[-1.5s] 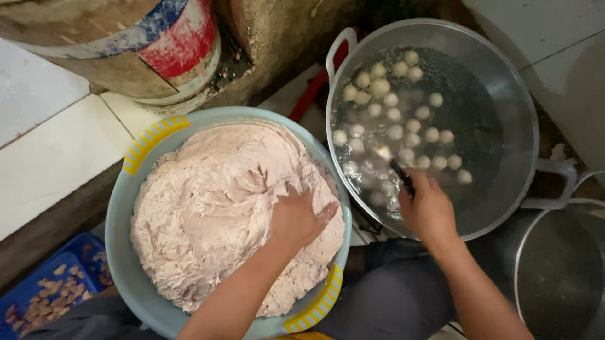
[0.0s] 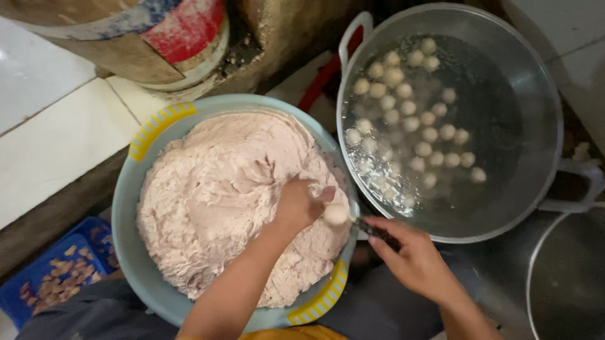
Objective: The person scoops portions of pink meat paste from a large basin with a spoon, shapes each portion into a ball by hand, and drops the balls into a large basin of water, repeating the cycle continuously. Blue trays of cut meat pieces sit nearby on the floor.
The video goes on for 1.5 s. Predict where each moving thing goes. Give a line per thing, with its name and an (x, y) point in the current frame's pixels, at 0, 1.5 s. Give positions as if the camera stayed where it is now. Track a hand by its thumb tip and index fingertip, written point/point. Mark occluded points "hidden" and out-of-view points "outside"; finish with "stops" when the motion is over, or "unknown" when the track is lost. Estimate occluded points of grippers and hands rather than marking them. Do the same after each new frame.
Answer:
left hand: (337, 191)/(323, 188) (335, 206)/(331, 198)
right hand: (379, 233)/(376, 212) (361, 237)/(357, 213)

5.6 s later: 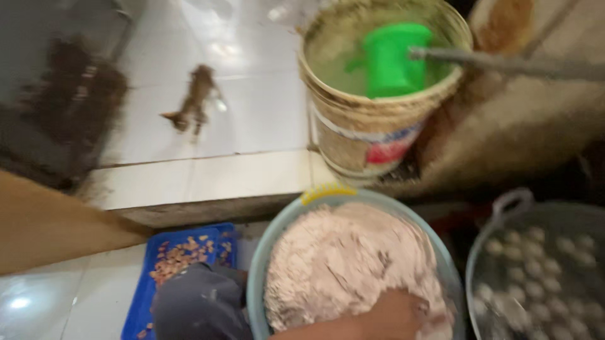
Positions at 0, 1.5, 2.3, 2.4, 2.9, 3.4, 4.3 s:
left hand: (421, 328)/(425, 306) (423, 331)/(420, 311) (429, 331)/(415, 311) (430, 334)/(419, 313) outside/(423, 319) outside/(423, 317) (411, 334)/(407, 324)
right hand: (496, 331)/(509, 318) outside outside outside outside (521, 336)/(543, 333) outside

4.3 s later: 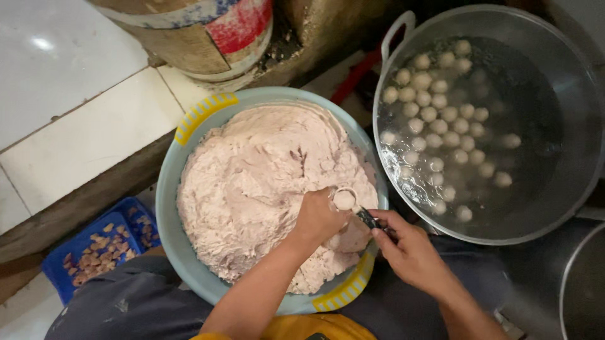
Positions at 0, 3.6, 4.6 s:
metal spoon with black handle: (361, 213) hidden (425, 175)
left hand: (348, 204)/(343, 198) (367, 178)/(368, 169) (366, 195)/(347, 182)

